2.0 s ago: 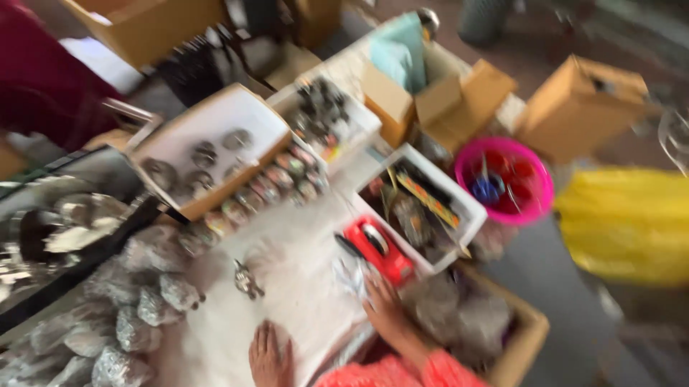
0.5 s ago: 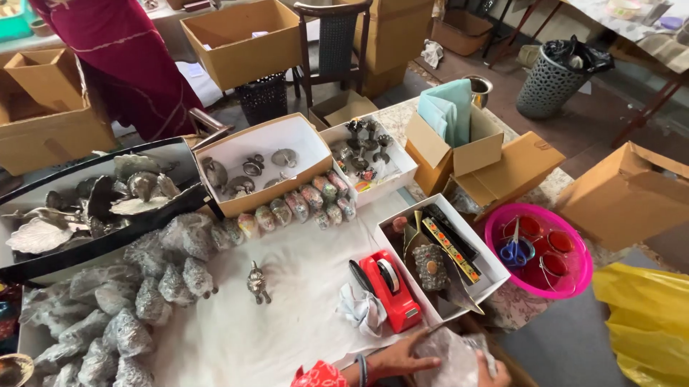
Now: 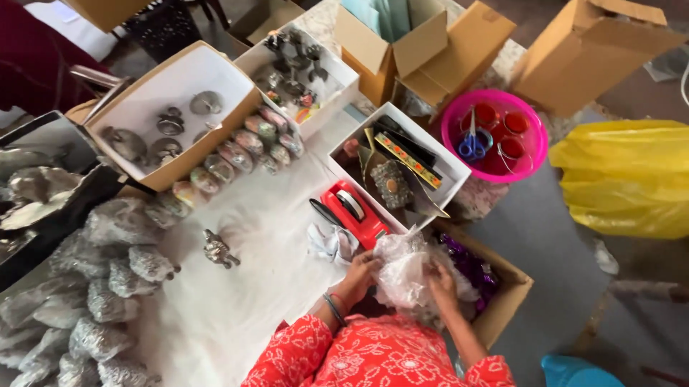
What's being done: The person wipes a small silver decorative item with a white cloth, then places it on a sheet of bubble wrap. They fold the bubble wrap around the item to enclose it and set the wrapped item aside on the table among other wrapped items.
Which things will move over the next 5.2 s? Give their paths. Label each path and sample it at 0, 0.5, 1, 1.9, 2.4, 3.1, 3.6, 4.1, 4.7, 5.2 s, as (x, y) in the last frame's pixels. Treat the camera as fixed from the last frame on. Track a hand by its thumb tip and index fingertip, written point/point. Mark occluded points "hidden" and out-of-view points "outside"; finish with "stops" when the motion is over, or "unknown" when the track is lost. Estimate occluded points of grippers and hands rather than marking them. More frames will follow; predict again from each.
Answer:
clear bubble wrap sheet: (403, 267) (397, 265) (325, 259) (272, 267) (264, 255) (228, 241) (220, 259) (207, 270) (213, 269) (190, 316)
bunch of spare bubble wrap: (439, 288) (434, 278) (437, 264) (387, 288) (387, 288) (387, 288) (387, 288) hidden hidden hidden
left hand: (381, 261)/(390, 254) (373, 250)/(384, 241) (309, 246)/(319, 239) (244, 272)/(259, 247) (246, 264)/(253, 243) (208, 302)/(214, 276) (186, 309)/(185, 306) (244, 308)/(198, 287) (200, 308)/(185, 302) (237, 321)/(234, 322)
right hand: (428, 268)/(430, 258) (415, 285)/(409, 271) (449, 266)/(450, 262) (419, 299)/(426, 294) (341, 276)/(342, 240) (278, 235)/(273, 234) (277, 232)/(276, 234) (254, 246)/(259, 247) (263, 210)/(268, 220) (253, 251)/(249, 252)

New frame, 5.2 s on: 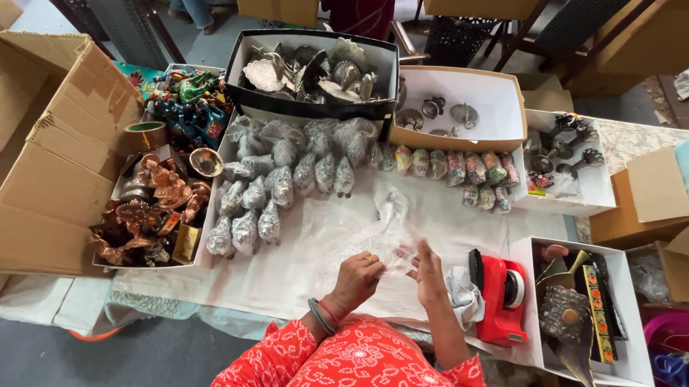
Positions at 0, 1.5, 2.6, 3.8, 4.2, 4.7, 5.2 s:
clear bubble wrap sheet: (361, 236) (384, 253) (331, 265) (358, 251) (361, 229) (381, 219) (327, 228)
left hand: (380, 273)/(380, 272) (359, 236)/(356, 237) (321, 235)/(329, 238) (345, 246)/(344, 247) (327, 233)/(338, 225) (346, 245)/(359, 229) (358, 249)/(364, 234)
right hand: (424, 242)/(409, 238) (422, 231)/(416, 234) (341, 247)/(337, 229) (366, 232)/(367, 227) (415, 218)/(402, 217) (437, 230)/(426, 230) (405, 241)/(389, 232)

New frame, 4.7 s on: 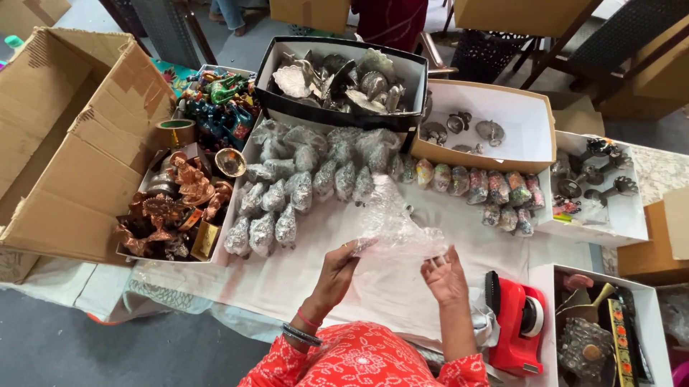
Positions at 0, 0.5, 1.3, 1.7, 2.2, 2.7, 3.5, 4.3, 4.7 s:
small silver figurine: (400, 222) (400, 222) (400, 222) (400, 222) (400, 222) (401, 222) (416, 244) (388, 268) (407, 263)
clear bubble wrap sheet: (396, 231) (341, 237) (381, 272) (357, 263) (359, 256) (363, 249) (379, 274) (380, 265) (382, 261)
left hand: (360, 256)/(374, 241) (371, 261)/(378, 246) (362, 279)/(346, 244) (352, 280)/(356, 248) (344, 276)/(357, 248) (369, 282)/(378, 265) (401, 310)/(407, 266) (357, 283)/(359, 260) (358, 282)/(360, 260)
right hand: (453, 246)/(440, 245) (419, 256)/(403, 245) (424, 264)/(428, 264) (362, 264)/(355, 256) (364, 246)/(367, 225) (416, 231)/(394, 217) (435, 250)/(424, 245) (396, 256)/(390, 260) (405, 248)/(418, 255)

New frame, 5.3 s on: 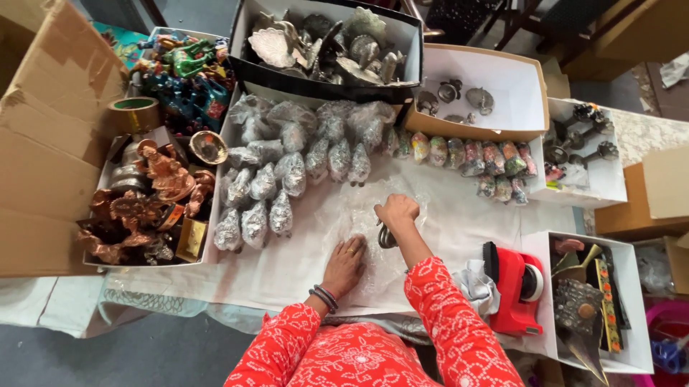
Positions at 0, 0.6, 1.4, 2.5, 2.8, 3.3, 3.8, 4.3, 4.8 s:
small silver figurine: (386, 232) (377, 224) (382, 229) (393, 244) (391, 244) (409, 234) stops
clear bubble wrap sheet: (379, 242) (379, 234) (381, 244) (387, 248) (389, 246) (412, 231) (395, 241) stops
left hand: (363, 266)/(363, 243) (365, 265)/(361, 242) (369, 278)/(362, 245) (382, 251)/(390, 236) (382, 251)/(385, 235) (397, 237)/(403, 226) (415, 285)/(411, 267) (399, 276)/(406, 254) (398, 282)/(409, 268)
right hand: (379, 207)/(392, 207) (389, 227)/(393, 212) (389, 240)/(399, 233) (409, 271)/(407, 262) (412, 256)/(425, 252) (441, 236)/(443, 232) (419, 277)/(422, 249) (433, 288)/(435, 268) (397, 202)/(395, 175)

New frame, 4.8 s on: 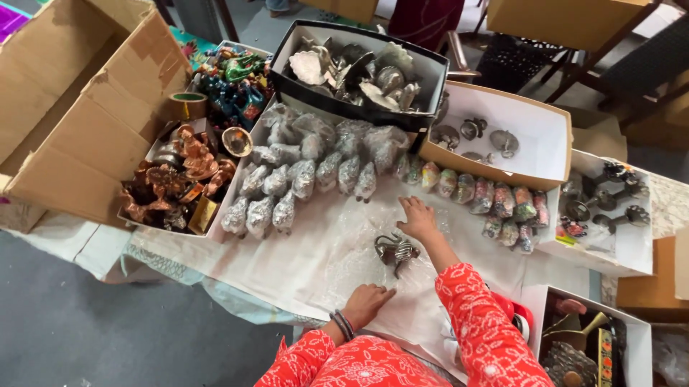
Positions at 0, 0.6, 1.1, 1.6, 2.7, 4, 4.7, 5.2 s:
clear bubble wrap sheet: (385, 261) (378, 262) (384, 260) (380, 261) (371, 257) (374, 267) (377, 267) (387, 260)
left hand: (378, 299)/(392, 289) (388, 295)/(386, 279) (389, 274)/(401, 254) (389, 277)/(402, 255) (381, 271)/(388, 257) (391, 277)/(398, 263) (356, 251)/(345, 241) (380, 257)/(374, 255)
right hand: (396, 223)/(399, 196) (411, 262)/(402, 253) (434, 260)/(441, 250) (428, 249)/(431, 236) (393, 262)/(393, 243) (401, 257)/(399, 244) (400, 250)/(401, 245) (400, 251)/(400, 246)

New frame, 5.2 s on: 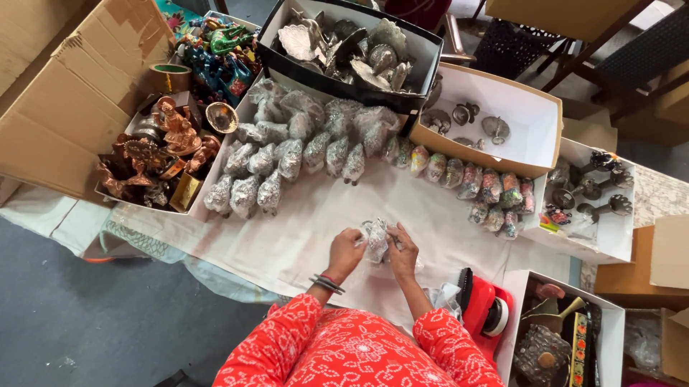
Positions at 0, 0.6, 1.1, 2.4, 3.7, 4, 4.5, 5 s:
clear bubble wrap sheet: (374, 244) (376, 240) (379, 243) (384, 239) (390, 244) (387, 243) (386, 242) (382, 238)
left hand: (366, 241)/(361, 239) (387, 268)/(390, 243) (375, 245)/(382, 233) (386, 259)/(384, 242) (384, 256)/(383, 241) (383, 255)/(384, 243) (376, 260)/(380, 246) (382, 255)/(381, 245)
right hand: (387, 235)/(387, 230) (391, 234)/(388, 227) (388, 239)/(388, 226) (396, 250)/(401, 243) (409, 262)/(425, 258) (399, 256)/(401, 257) (393, 254)/(392, 253) (396, 253)/(392, 250)

